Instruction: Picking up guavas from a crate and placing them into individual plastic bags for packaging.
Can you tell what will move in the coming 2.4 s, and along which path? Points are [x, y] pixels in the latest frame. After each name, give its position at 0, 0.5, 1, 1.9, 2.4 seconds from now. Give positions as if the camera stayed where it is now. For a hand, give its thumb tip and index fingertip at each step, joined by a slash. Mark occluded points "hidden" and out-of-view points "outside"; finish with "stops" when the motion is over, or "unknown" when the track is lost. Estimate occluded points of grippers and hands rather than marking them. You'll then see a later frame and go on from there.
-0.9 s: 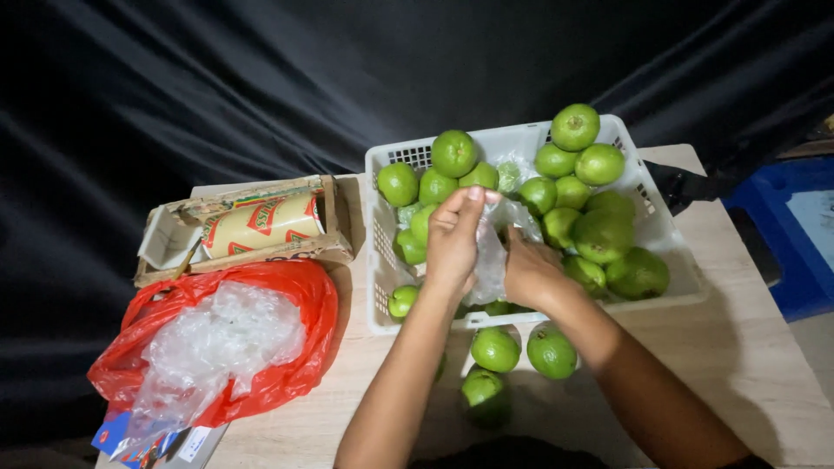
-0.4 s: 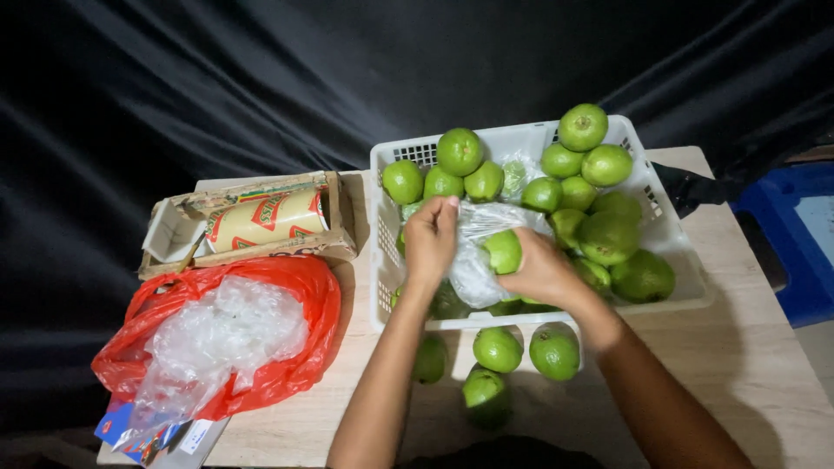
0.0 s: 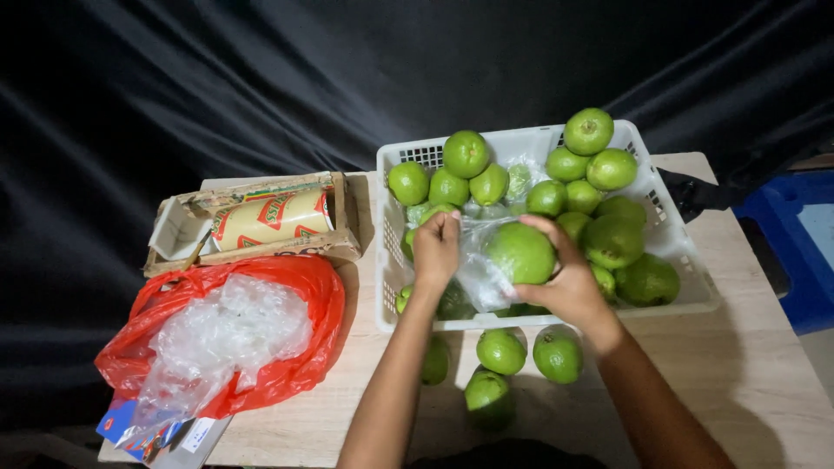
large green guava: [521, 253] [543, 236] [536, 254] [522, 271] [569, 280]
clear plastic bag: [480, 266] [538, 292] [333, 293] [262, 323] hidden
left hand: [455, 219]/[460, 235] [527, 290]/[503, 224] [318, 294]/[297, 285] [319, 321]/[279, 293] [294, 319]/[259, 291]
right hand: [507, 293]/[520, 219] [595, 209]/[532, 217] [563, 230]/[502, 249] [544, 240]/[504, 248] [625, 267]/[555, 256]

